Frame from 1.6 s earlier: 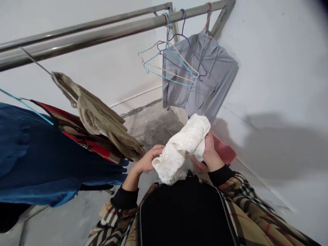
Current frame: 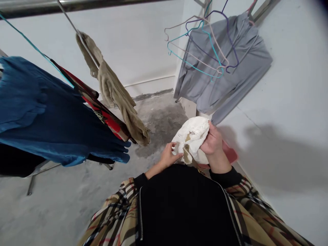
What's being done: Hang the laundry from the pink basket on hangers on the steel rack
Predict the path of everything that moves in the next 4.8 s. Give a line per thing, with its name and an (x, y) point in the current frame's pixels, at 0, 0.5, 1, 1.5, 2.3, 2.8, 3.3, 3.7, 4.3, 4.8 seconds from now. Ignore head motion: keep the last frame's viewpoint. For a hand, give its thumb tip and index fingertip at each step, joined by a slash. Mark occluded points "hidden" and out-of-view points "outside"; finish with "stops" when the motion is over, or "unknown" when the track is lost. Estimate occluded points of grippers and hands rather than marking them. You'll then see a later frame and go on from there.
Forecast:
white lace top: (191, 138) (188, 135) (173, 138) (161, 141) (180, 140) (179, 133) (183, 141) (178, 133) (189, 136) (178, 142)
pale pink hanger: (197, 43) (197, 43) (197, 43) (201, 44) (190, 60) (195, 100) (199, 136) (195, 135) (192, 132) (183, 133)
left hand: (181, 154)/(175, 145) (172, 147)/(173, 140) (144, 134)/(144, 131) (157, 140)/(153, 141) (163, 131)/(160, 131) (170, 121)/(167, 122) (175, 125)/(172, 128) (190, 135)/(189, 136) (188, 134)/(189, 131) (176, 133)/(179, 130)
right hand: (207, 120)/(197, 122) (215, 114)/(206, 114) (203, 126)/(201, 127) (223, 69)/(223, 64) (226, 76)/(216, 79) unknown

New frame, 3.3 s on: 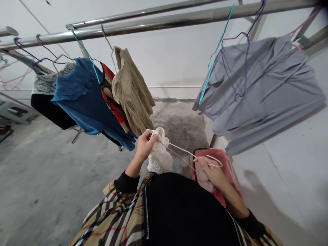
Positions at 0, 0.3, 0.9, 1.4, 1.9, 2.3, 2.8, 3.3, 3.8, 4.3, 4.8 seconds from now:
white lace top: (160, 152) (164, 144) (168, 152) (160, 153) (163, 151) (163, 147) (163, 147) (169, 152) (177, 153) (184, 150) (186, 108)
pale pink hanger: (182, 154) (180, 152) (177, 148) (172, 145) (161, 140) (160, 136) (154, 136) (157, 136) (162, 136) (161, 122) (164, 50)
left hand: (159, 135)/(156, 137) (174, 149)/(173, 150) (167, 147)/(171, 145) (154, 142)/(158, 140) (141, 141)/(143, 139) (139, 140)/(141, 138) (136, 138)/(138, 137) (135, 137)/(138, 135) (146, 138)/(148, 133) (139, 125)/(139, 119) (144, 145)/(145, 139)
right hand: (198, 159)/(193, 163) (183, 153)/(179, 159) (190, 153)/(180, 151) (186, 150)/(185, 145) (195, 148)/(193, 138) (194, 151)/(195, 136) (183, 139)/(178, 135) (173, 140)/(170, 140) (178, 141)/(175, 140) (199, 144)/(196, 145) (188, 87)/(189, 92)

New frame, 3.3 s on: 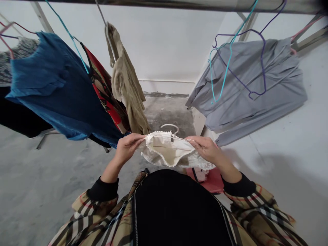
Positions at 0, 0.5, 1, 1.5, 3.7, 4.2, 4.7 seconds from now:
white lace top: (169, 150) (176, 151) (185, 147) (187, 103) (157, 88) stops
pale pink hanger: (171, 138) (176, 138) (176, 122) (197, 40) hidden hidden hidden
plain white top: hidden hidden hidden hidden (205, 155) (214, 159) (226, 144)
left hand: (143, 140)/(144, 138) (153, 140)/(153, 134) (146, 126)/(145, 119) (150, 147)/(151, 141) (183, 166)/(179, 164) (203, 160)/(207, 158) (227, 132)/(226, 135)
right hand: (190, 142)/(183, 141) (196, 142)/(190, 140) (217, 144)/(211, 144) (222, 84)/(215, 89) (208, 157)/(206, 157) (227, 164)/(226, 163) (233, 165)/(233, 163)

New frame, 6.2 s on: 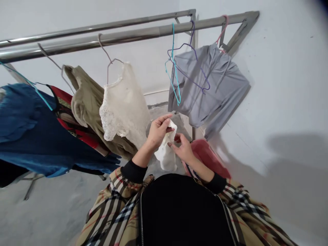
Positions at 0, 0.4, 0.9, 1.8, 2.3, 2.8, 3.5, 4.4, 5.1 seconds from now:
plain white top: (167, 147) (162, 146) (161, 138) (138, 153) (134, 148) (134, 150) (146, 160) (146, 161) (147, 155)
turquoise hanger: (173, 77) (173, 77) (173, 77) (172, 78) (172, 106) (172, 154) (165, 152) (168, 140) (148, 143)
left hand: (171, 119)/(172, 116) (157, 126)/(155, 120) (148, 127)/(147, 128) (141, 129)/(140, 135) (126, 129)/(128, 135) (128, 131)/(131, 133) (150, 149)/(154, 145) (146, 147)/(150, 141) (127, 151)/(129, 146)
right hand: (171, 141)/(174, 136) (174, 131)/(174, 137) (170, 123)/(176, 131) (172, 85)/(173, 82) (181, 136)/(180, 133) (180, 156)/(176, 157) (161, 147)/(160, 152) (157, 148)/(159, 144) (183, 140)/(181, 137)

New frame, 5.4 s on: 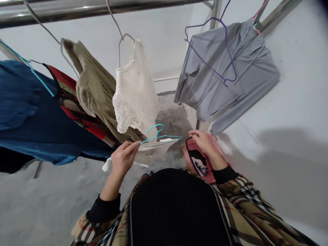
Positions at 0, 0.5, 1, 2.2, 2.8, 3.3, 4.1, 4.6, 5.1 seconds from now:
plain white top: (151, 150) (154, 152) (155, 151) (176, 147) (185, 147) (193, 144) (188, 150) (198, 144) (187, 100)
turquoise hanger: (156, 139) (154, 139) (152, 138) (162, 133) (176, 126) (186, 126) (194, 125) (206, 114) (195, 36)
left hand: (138, 146)/(140, 141) (132, 147)/(135, 141) (130, 147)/(132, 142) (139, 145)/(140, 144) (138, 140)/(138, 141) (144, 137)/(145, 132) (142, 140)/(145, 136) (139, 139)/(139, 137) (145, 151)/(145, 145)
right hand: (193, 136)/(188, 133) (177, 140)/(177, 140) (184, 138)/(182, 141) (208, 133)/(206, 136) (222, 134)/(219, 136) (232, 136)/(229, 137) (230, 135)/(226, 136) (245, 127)/(240, 127) (221, 73)/(221, 62)

